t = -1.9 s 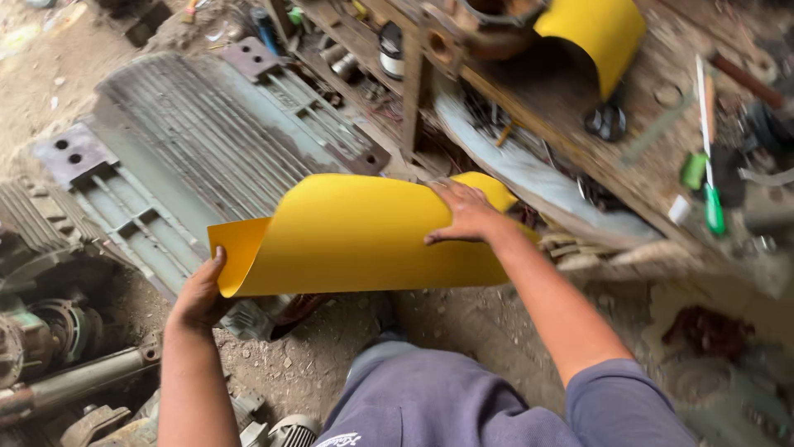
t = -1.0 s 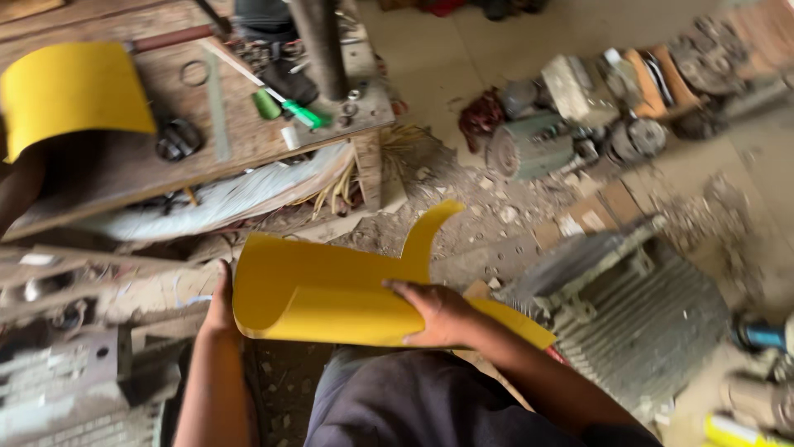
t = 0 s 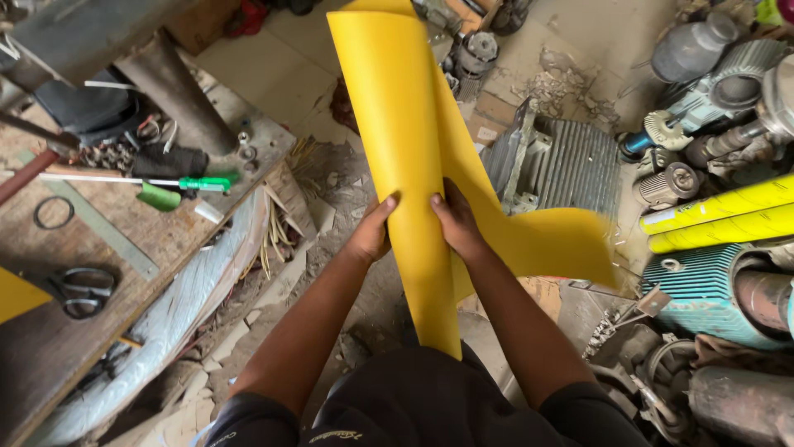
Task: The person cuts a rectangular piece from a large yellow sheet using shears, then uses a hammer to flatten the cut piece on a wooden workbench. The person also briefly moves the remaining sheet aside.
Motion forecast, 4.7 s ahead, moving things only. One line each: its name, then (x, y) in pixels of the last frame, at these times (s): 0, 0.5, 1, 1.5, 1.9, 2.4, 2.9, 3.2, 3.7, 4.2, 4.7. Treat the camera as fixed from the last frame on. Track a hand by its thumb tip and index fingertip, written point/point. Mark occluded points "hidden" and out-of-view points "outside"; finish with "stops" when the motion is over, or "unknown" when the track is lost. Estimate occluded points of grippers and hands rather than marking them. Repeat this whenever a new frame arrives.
large rolled yellow sheet: (409, 180) (396, 174) (399, 156) (442, 91) (505, 41) outside outside outside outside outside outside
left hand: (390, 197)/(406, 185) (386, 189)/(394, 178) (380, 172)/(401, 171) (430, 91)/(442, 101) (494, 13)/(502, 34) outside/(554, 1) outside outside outside outside outside
right hand: (426, 201)/(431, 176) (415, 229)/(430, 168) (401, 233)/(440, 167) (471, 133)/(488, 112) (576, 110)/(572, 114) (554, 10)/(590, 8) outside outside outside outside outside

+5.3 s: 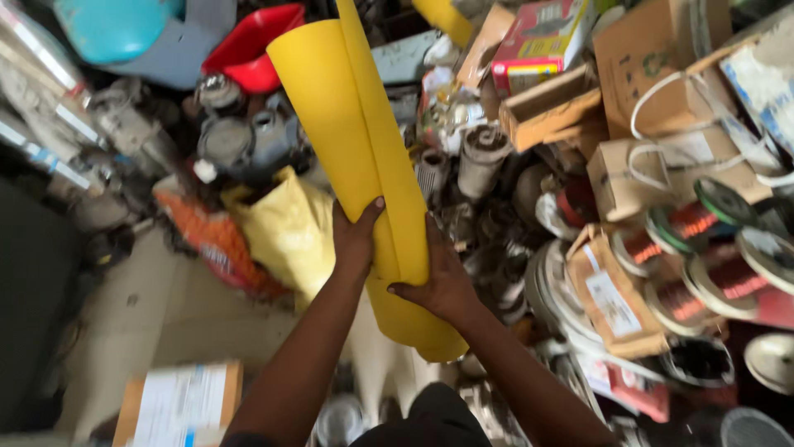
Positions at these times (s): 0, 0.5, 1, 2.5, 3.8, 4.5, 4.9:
large rolled yellow sheet: (370, 186) (398, 61) (423, 26) (467, 15) hidden hidden hidden
left hand: (379, 204)/(363, 193) (385, 79)/(395, 84) (428, 33)/(415, 35) outside (421, 65)/(392, 83) outside outside
right hand: (393, 291)/(429, 214) (413, 146)/(434, 87) (414, 80)/(445, 29) (494, 41)/(499, 36) (411, 337)/(419, 341) outside outside

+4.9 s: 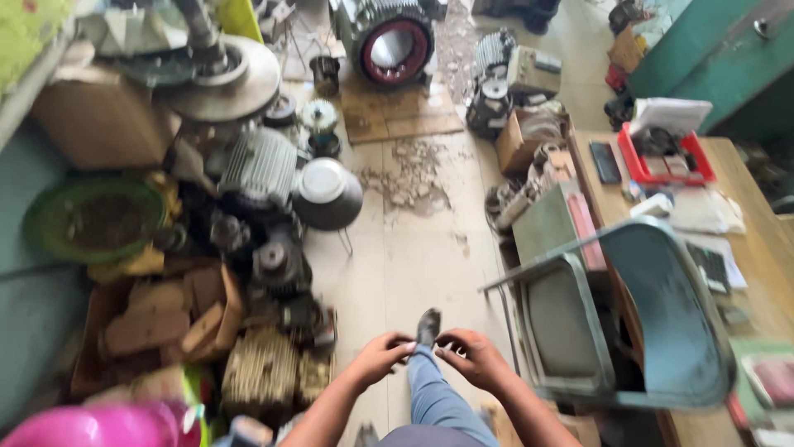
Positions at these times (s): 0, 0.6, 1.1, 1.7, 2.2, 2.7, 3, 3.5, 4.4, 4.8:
left hand: (411, 347)/(412, 344) (453, 83)/(454, 92) outside/(493, 2) outside outside outside outside outside outside outside
right hand: (440, 352)/(440, 342) (462, 90)/(457, 92) outside/(496, 2) outside outside outside outside outside outside outside

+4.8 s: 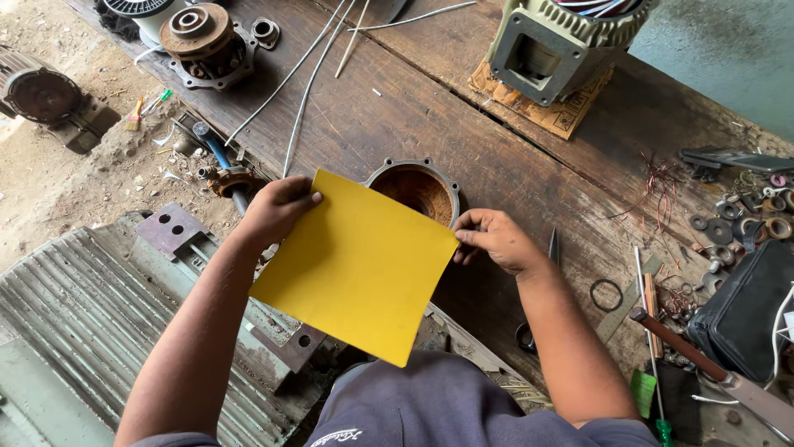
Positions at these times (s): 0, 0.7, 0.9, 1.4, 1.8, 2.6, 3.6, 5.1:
small rectangular yellow sheet: (357, 264) (335, 270) (345, 260) (337, 250) (337, 195) (400, 139) (470, 212) (453, 244)
rusty round pump casing: (414, 192) (414, 192) (414, 192) (414, 211) (420, 213) (438, 219) (385, 195) (385, 195)
left hand: (320, 198)/(320, 196) (291, 191)/(291, 189) (298, 192)/(297, 195) (292, 225)/(298, 216) (303, 190)/(312, 181) (366, 127)/(377, 130) (419, 146)/(419, 146) (454, 265)/(465, 209)
right hand: (459, 236)/(455, 236) (481, 259)/(475, 256) (499, 267)/(492, 254) (432, 233)/(437, 197) (437, 260)/(451, 225) (427, 281)/(447, 261) (550, 246)/(557, 234) (494, 264)/(508, 246)

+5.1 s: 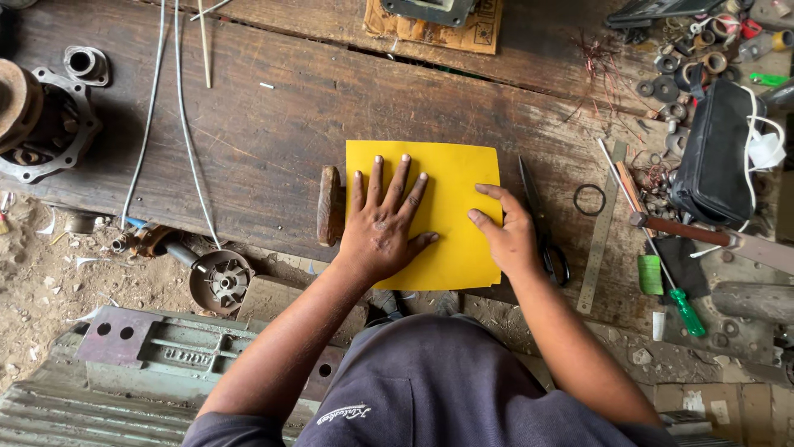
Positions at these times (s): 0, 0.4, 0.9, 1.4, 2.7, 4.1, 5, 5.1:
small rectangular yellow sheet: (424, 215) (422, 216) (423, 218) (418, 212) (400, 207) (417, 198) (468, 213) (471, 211)
black-handled shears: (543, 238) (543, 238) (543, 238) (552, 241) (539, 222) (560, 174) stops
left hand: (436, 237)/(421, 176) (452, 252)/(433, 181) (455, 254)/(444, 185) (437, 230)/(434, 181) (444, 224)/(425, 162) (438, 209)/(433, 168) (409, 201)/(423, 168) (347, 132)/(343, 103)
right hand: (472, 214)/(478, 190) (470, 218)/(476, 194) (491, 229)/(501, 205) (556, 266)/(560, 260) (523, 258)/(533, 252) (457, 248)/(466, 239) (496, 250)/(501, 174) (504, 250)/(510, 176)

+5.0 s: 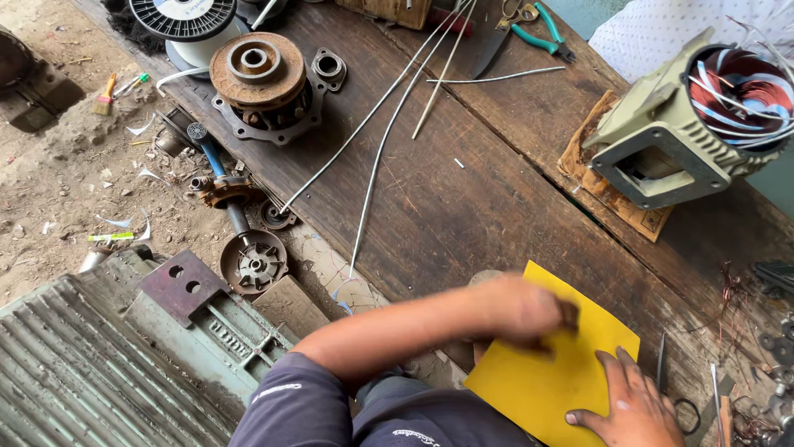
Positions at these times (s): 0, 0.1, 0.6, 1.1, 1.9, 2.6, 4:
small rectangular yellow sheet: (556, 363) (554, 360) (563, 351) (562, 352) (540, 347) (535, 350) (555, 387)
left hand: (542, 343)/(567, 320) (525, 258)/(536, 234) (389, 149)/(374, 118) (421, 146)/(408, 117) (520, 295)/(528, 249) (531, 394)/(539, 319) (452, 407)/(445, 368)
right hand: (571, 416)/(604, 347) (576, 418)/(608, 351) (602, 381)/(611, 357) (599, 396)/(611, 365) (560, 408)/(591, 343) (526, 398)/(567, 343) (567, 403)/(585, 369)

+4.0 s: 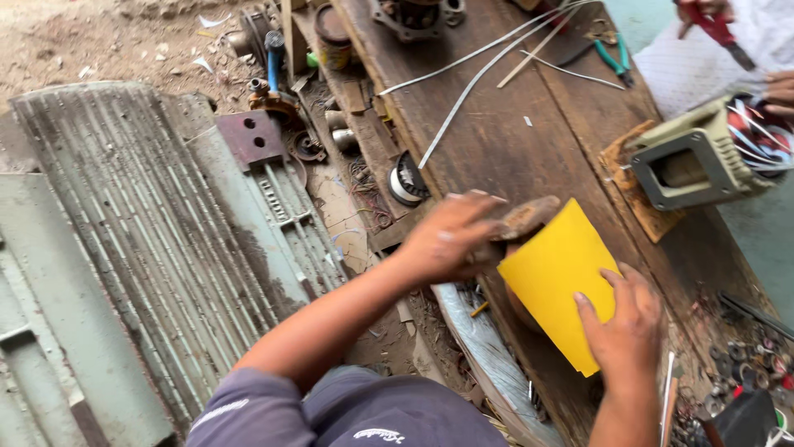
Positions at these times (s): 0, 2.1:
right hand: (570, 297)/(594, 271) (477, 30)/(488, 18)

